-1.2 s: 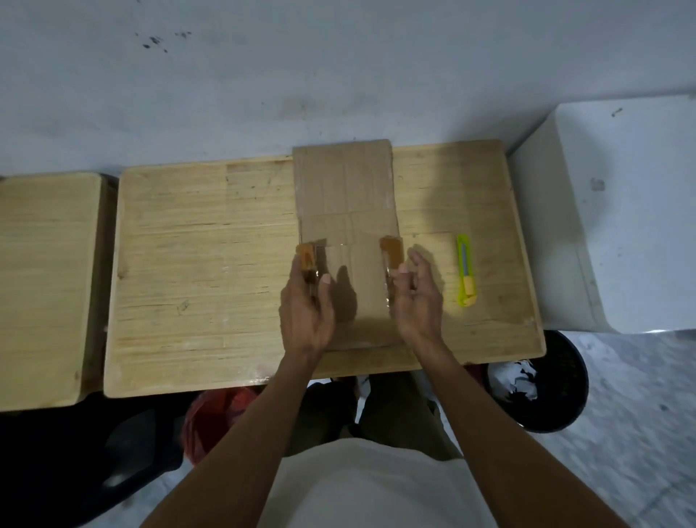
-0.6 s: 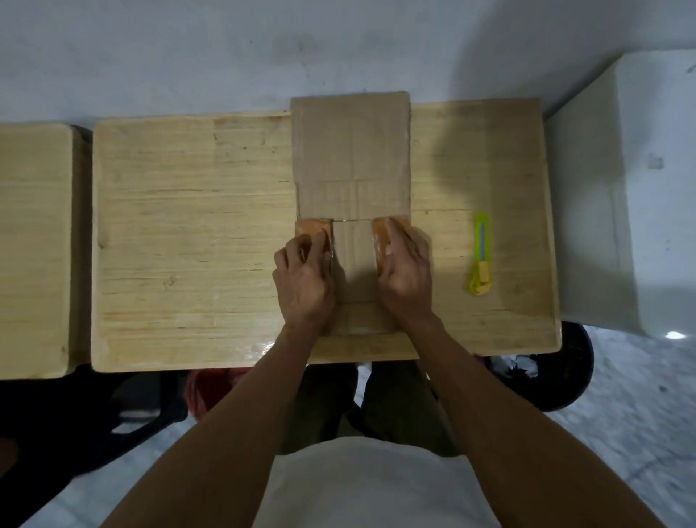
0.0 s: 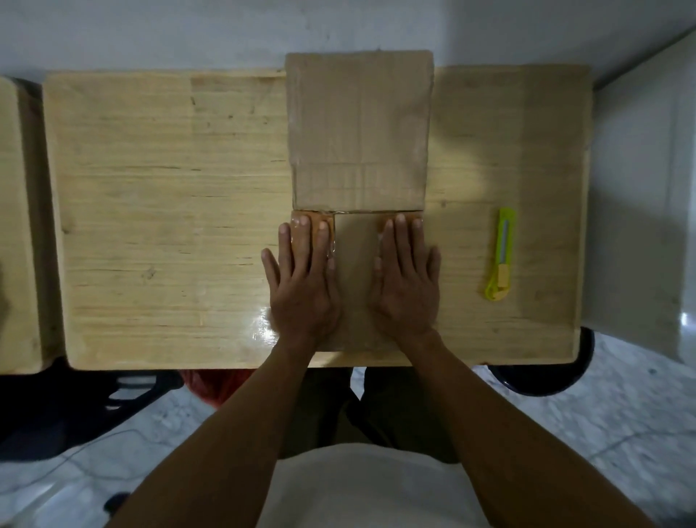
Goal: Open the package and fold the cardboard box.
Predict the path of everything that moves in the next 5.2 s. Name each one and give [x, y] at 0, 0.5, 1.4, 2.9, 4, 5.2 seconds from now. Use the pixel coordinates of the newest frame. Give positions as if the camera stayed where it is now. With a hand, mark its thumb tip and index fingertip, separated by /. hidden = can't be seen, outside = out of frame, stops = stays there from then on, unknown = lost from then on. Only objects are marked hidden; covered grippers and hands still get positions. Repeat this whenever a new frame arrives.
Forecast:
flattened brown cardboard box: [358, 207] [358, 208] [360, 215] [361, 289] [362, 281] [359, 274]
left hand: [327, 261]/[316, 226] [331, 261]/[320, 225] [327, 237]/[303, 197] [333, 200]/[340, 226] [342, 255]/[326, 213] [340, 263]/[316, 224]
right hand: [382, 262]/[395, 225] [378, 261]/[391, 223] [394, 236]/[420, 185] [415, 213]/[410, 199] [378, 264]/[404, 217] [375, 265]/[401, 228]

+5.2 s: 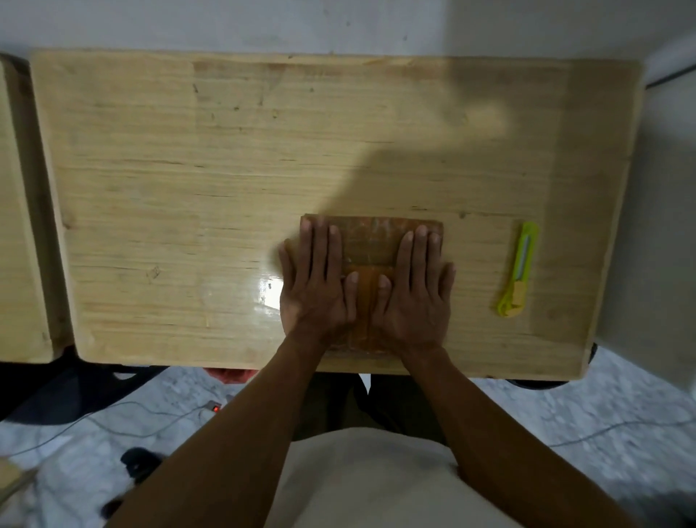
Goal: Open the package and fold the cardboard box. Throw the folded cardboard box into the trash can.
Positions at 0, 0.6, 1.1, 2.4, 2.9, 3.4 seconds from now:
flattened brown cardboard box: [369, 283] [368, 289] [371, 315] outside outside [610, 453]
left hand: [349, 270]/[326, 229] [344, 264]/[301, 233] [350, 277]/[321, 237] outside outside/[678, 507] [630, 435]/[620, 398]
right hand: [386, 275]/[415, 238] [391, 274]/[438, 247] [409, 280]/[443, 244] outside outside [647, 471]/[660, 464]

